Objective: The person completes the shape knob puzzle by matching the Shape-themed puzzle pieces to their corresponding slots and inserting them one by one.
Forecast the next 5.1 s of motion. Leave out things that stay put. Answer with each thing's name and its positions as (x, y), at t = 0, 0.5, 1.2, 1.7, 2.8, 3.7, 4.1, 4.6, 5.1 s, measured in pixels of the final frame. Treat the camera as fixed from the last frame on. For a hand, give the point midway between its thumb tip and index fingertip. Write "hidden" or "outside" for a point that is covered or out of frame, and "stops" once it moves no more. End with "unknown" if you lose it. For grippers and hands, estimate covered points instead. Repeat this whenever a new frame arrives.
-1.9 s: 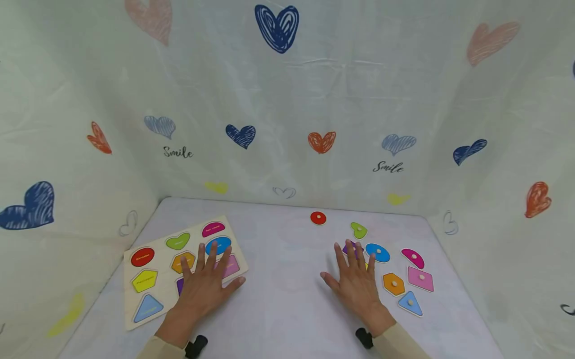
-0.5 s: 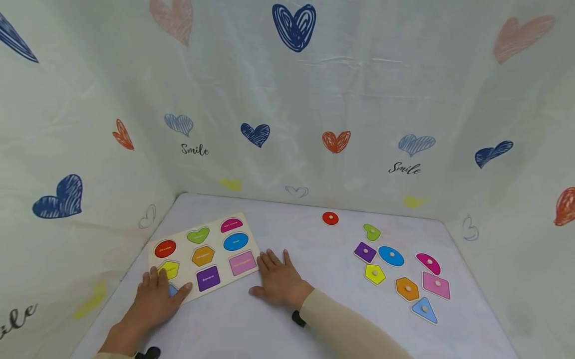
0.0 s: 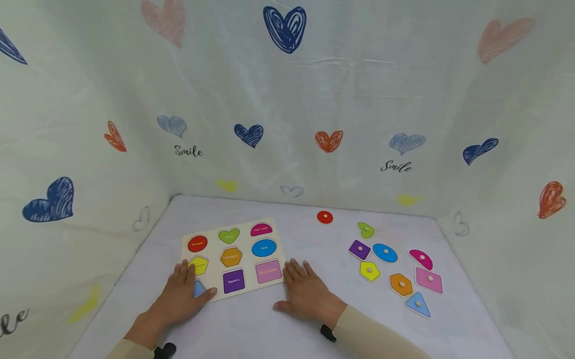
wooden shape puzzle board: (232, 257) (267, 262) (296, 273) stops
left hand: (199, 282) (233, 285) (263, 295) (253, 304) stops
right hand: (275, 292) (310, 308) (334, 309) (339, 310) (342, 279) (329, 218) stops

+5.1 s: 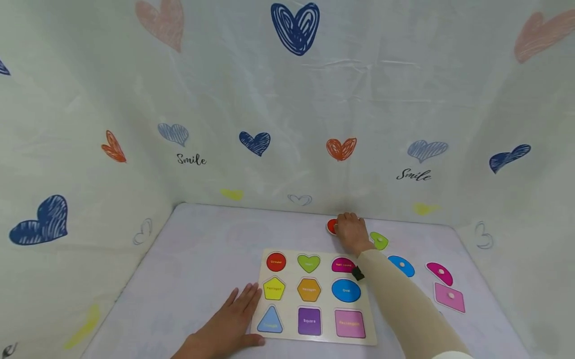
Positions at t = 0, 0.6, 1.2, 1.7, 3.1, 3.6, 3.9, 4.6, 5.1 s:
red circle puzzle piece: (334, 226) (330, 230) (316, 234) (298, 243) (274, 260) stops
right hand: (337, 227) (331, 231) (317, 234) (299, 244) (273, 257) stops

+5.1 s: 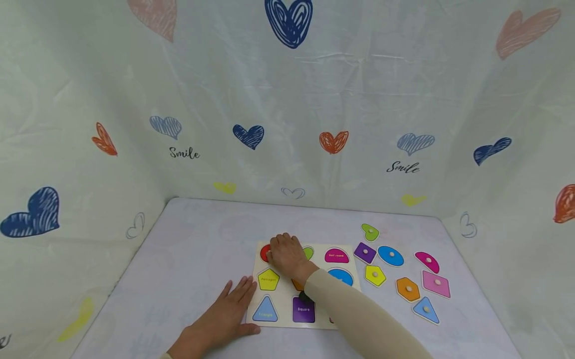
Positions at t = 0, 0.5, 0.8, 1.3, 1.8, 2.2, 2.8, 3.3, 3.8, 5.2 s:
green heart puzzle piece: (370, 231) (370, 231) (370, 231) (370, 231) (370, 231) (370, 231) (369, 231) (368, 231) (367, 231) (335, 231)
right hand: (266, 252) (269, 249) (274, 247) (297, 241) (332, 234) (366, 223) (372, 227) (371, 232) (372, 232) (339, 233)

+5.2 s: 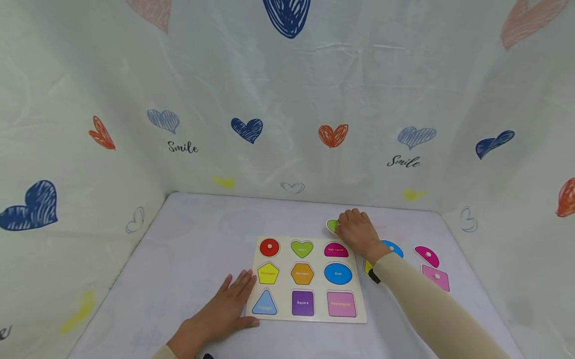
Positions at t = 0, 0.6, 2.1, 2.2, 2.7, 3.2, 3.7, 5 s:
green heart puzzle piece: (334, 226) (308, 237) (299, 247) stops
right hand: (339, 229) (312, 237) (301, 248) (301, 248) (301, 249) (301, 249) (301, 247) (354, 238)

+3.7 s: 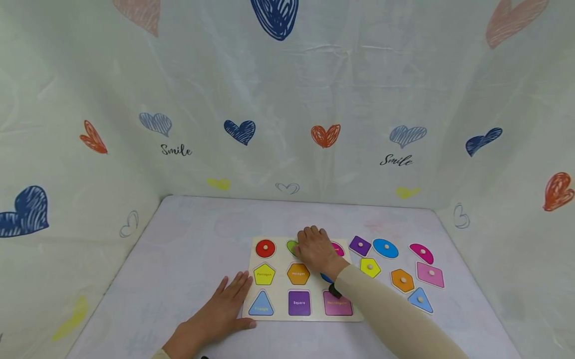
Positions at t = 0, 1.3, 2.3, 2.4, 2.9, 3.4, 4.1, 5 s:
magenta semicircle puzzle piece: (421, 252) (421, 252) (421, 252) (421, 252) (421, 249) (420, 248) (421, 248) (408, 240)
right hand: (296, 247) (349, 237) (421, 237) (424, 241) (428, 253) (428, 256) (426, 254) (413, 247)

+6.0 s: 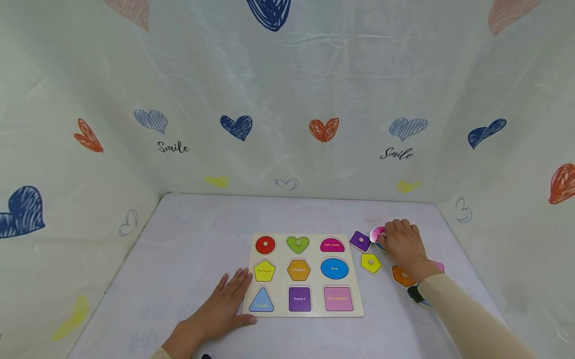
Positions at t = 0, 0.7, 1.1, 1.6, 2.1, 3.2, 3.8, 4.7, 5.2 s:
magenta semicircle puzzle piece: (379, 234) (359, 234) (346, 235) (336, 240) (331, 242) stops
right hand: (386, 240) (363, 237) (349, 240) (338, 243) (334, 244) stops

